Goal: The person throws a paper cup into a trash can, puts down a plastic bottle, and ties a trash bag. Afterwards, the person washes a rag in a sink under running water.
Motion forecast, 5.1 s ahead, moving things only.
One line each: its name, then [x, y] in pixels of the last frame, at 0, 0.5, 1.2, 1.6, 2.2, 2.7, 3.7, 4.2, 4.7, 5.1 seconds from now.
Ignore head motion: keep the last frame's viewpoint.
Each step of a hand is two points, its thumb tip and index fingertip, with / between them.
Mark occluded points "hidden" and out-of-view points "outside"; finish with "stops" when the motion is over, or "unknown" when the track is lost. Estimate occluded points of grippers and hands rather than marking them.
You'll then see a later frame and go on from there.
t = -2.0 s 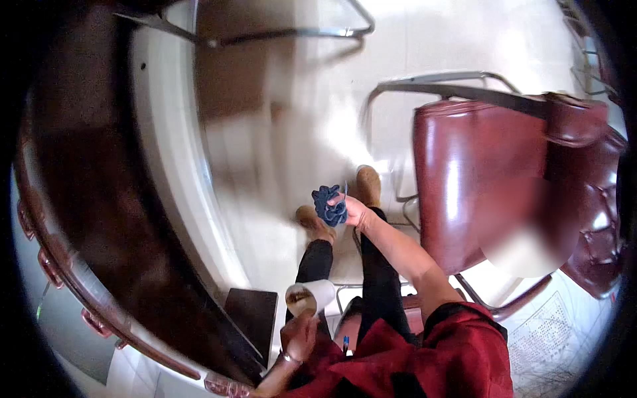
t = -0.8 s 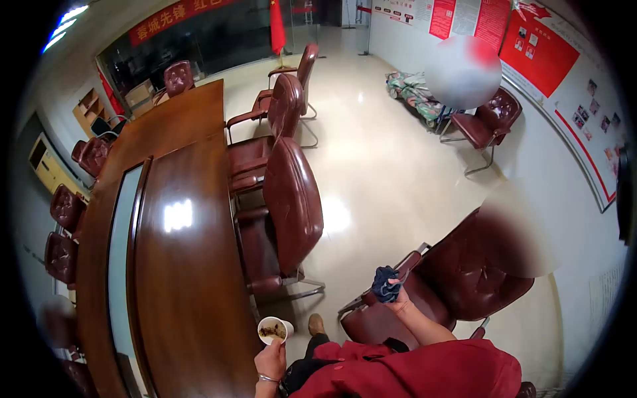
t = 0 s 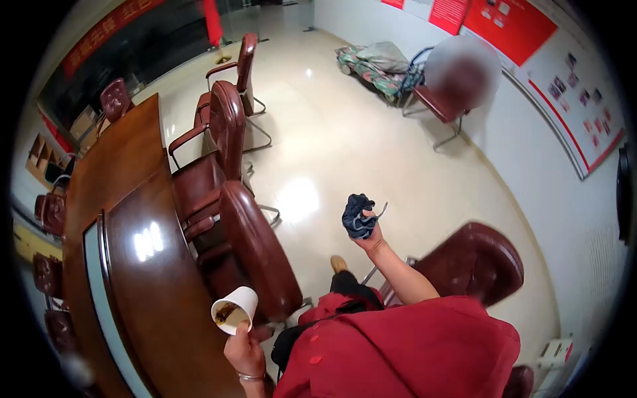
white paper cup: [235, 309] [271, 192] [299, 75] [303, 46] [290, 26] [291, 10] outside outside outside outside
dark blue rag: [358, 216] [349, 131] [381, 110] [397, 127] [337, 39] [346, 45] [320, 13] [322, 13] outside [303, 2]
left hand: [249, 334]/[248, 324] [285, 208]/[283, 199] [302, 82]/[302, 78] [304, 50]/[304, 48] [292, 27]/[291, 27] [291, 12]/[291, 11] [283, 0]/[283, 0] outside outside outside
right hand: [365, 211]/[356, 199] [351, 125]/[343, 122] [381, 106]/[381, 107] [399, 123]/[399, 125] [339, 37]/[338, 38] [347, 43]/[347, 44] [321, 12]/[321, 12] [323, 12]/[322, 12] outside [304, 1]/[304, 1]

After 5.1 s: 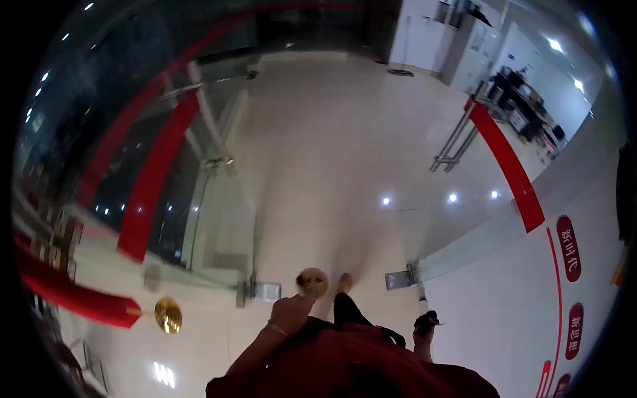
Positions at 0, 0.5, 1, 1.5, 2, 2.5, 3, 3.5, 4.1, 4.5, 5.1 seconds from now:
white paper cup: [313, 283] [324, 153] [360, 84] [399, 66] [439, 67] [479, 86] [493, 92] [520, 107] [523, 106] [536, 113] [535, 115]
dark blue rag: [426, 322] [404, 176] [409, 133] [434, 101] [467, 128] [489, 142] [517, 126] [524, 150] [543, 134] [542, 148] [553, 134]
left hand: [313, 304]/[314, 298] [328, 162]/[324, 163] [358, 90]/[356, 90] [398, 70]/[396, 70] [438, 69]/[437, 68] [478, 85]/[477, 84] [493, 93]/[492, 93] [519, 105]/[518, 105] [523, 107]/[523, 107] [536, 113]/[535, 113] [536, 115]/[535, 115]
right hand: [432, 316]/[431, 321] [406, 172]/[404, 171] [412, 131]/[410, 131] [437, 100]/[435, 100] [469, 128]/[469, 129] [491, 143]/[491, 143] [518, 125]/[518, 127] [526, 151]/[525, 152] [544, 134]/[544, 135] [542, 147]/[542, 149] [554, 134]/[554, 135]

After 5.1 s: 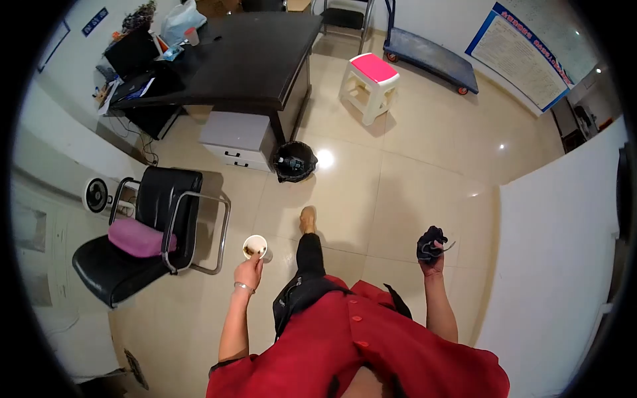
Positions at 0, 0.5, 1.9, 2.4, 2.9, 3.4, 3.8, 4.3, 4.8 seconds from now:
white paper cup: [255, 247] [287, 153] [304, 154] [304, 154] hidden hidden hidden hidden hidden
dark blue rag: [430, 245] [378, 177] [355, 161] [355, 162] [348, 159] [353, 147] [355, 135] [406, 110] [374, 97]
clear plastic bottle with green label: hidden hidden [290, 156] [291, 163] [292, 138] [299, 129] [322, 114] [375, 89] [350, 98]
white bottle cap: hidden hidden hidden hidden [278, 144] [273, 135] [296, 117] [347, 75] [326, 99]
left hand: [262, 259]/[259, 257] [288, 161]/[286, 163] [291, 164]/[290, 158] [284, 163]/[282, 162] [281, 144]/[276, 143] [278, 134]/[277, 137] [300, 118]/[296, 116] [352, 80]/[348, 80] [331, 97]/[324, 98]
right hand: [436, 243]/[433, 231] [382, 173]/[379, 171] [355, 157]/[350, 165] [356, 159]/[350, 167] [349, 155]/[343, 160] [355, 143]/[351, 145] [360, 131]/[355, 131] [410, 112]/[405, 111] [377, 93]/[360, 99]

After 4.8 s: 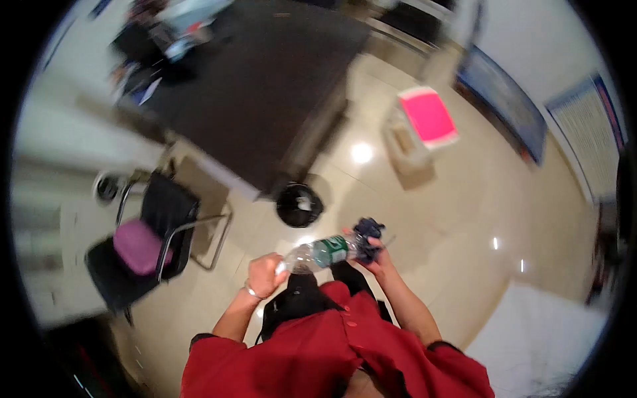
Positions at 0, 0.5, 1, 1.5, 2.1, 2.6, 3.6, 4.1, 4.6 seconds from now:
dark blue rag: [367, 239] [234, 285] [158, 319] [130, 346] [108, 327] [93, 300] [84, 301] [94, 317] [105, 352]
clear plastic bottle with green label: [323, 253] [205, 307] [152, 349] [132, 368] [113, 337] [95, 308] [88, 306] [99, 327] [104, 356]
white bottle cap: [281, 268] [183, 343] [141, 371] [132, 385] [114, 368] [144, 370] [122, 348] [112, 347] [103, 359]
left hand: [287, 268]/[281, 261] [170, 317]/[171, 317] [140, 372]/[138, 367] [130, 383]/[130, 382] [113, 367]/[114, 366] [142, 368]/[145, 369] [121, 346]/[124, 348] [111, 347]/[114, 349] [102, 358]/[105, 360]
right hand: [371, 239]/[352, 228] [230, 290]/[226, 279] [156, 321]/[160, 319] [129, 347]/[133, 349] [106, 328]/[109, 328] [92, 300]/[93, 301] [86, 303]/[84, 300] [94, 319]/[95, 319] [105, 353]/[108, 354]

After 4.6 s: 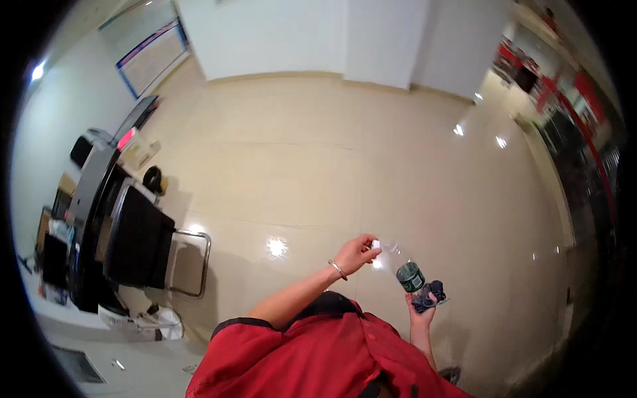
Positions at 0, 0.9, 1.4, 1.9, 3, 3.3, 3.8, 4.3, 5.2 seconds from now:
dark blue rag: [429, 297] [281, 100] [255, 84] [206, 71] [182, 71] [174, 64] [186, 56] [197, 40] [224, 23]
clear plastic bottle with green label: [406, 272] [257, 125] [234, 84] [193, 73] [150, 111] [152, 117] [164, 71] [178, 62] [197, 51]
white bottle cap: [376, 245] [236, 148] [214, 79] hidden hidden hidden hidden hidden hidden
left hand: [375, 249]/[374, 241] [234, 145]/[240, 152] [216, 80]/[215, 77] [183, 70]/[181, 69] [146, 113]/[144, 113] [148, 116]/[144, 120] [162, 72]/[160, 72] [168, 81]/[165, 83] [195, 51]/[193, 52]
right hand: [430, 293]/[427, 287] [277, 106]/[275, 100] [255, 80]/[252, 88] [205, 69]/[203, 74] [181, 71]/[181, 72] [173, 64]/[173, 65] [186, 55]/[186, 56] [197, 40]/[197, 40] [224, 23]/[225, 23]

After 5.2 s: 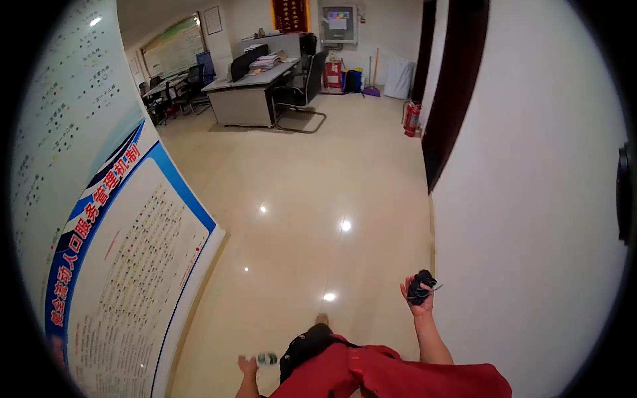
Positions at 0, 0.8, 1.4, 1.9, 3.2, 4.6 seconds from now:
dark blue rag: [421, 287] [405, 145] [383, 93] [388, 84] [356, 53] [328, 53]
clear plastic bottle with green label: [265, 359] [305, 158] [306, 135] [342, 80] [322, 62] hidden
white bottle cap: hidden [293, 157] [321, 103] [335, 80] [324, 64] hidden
left hand: [255, 359]/[246, 357] [296, 158]/[291, 158] [301, 132]/[297, 132] [337, 80]/[334, 80] [323, 63]/[323, 64] [310, 70]/[309, 71]
right hand: [421, 287]/[419, 278] [405, 143]/[404, 143] [384, 93]/[383, 93] [388, 83]/[388, 84] [355, 53]/[355, 54] [328, 52]/[327, 54]

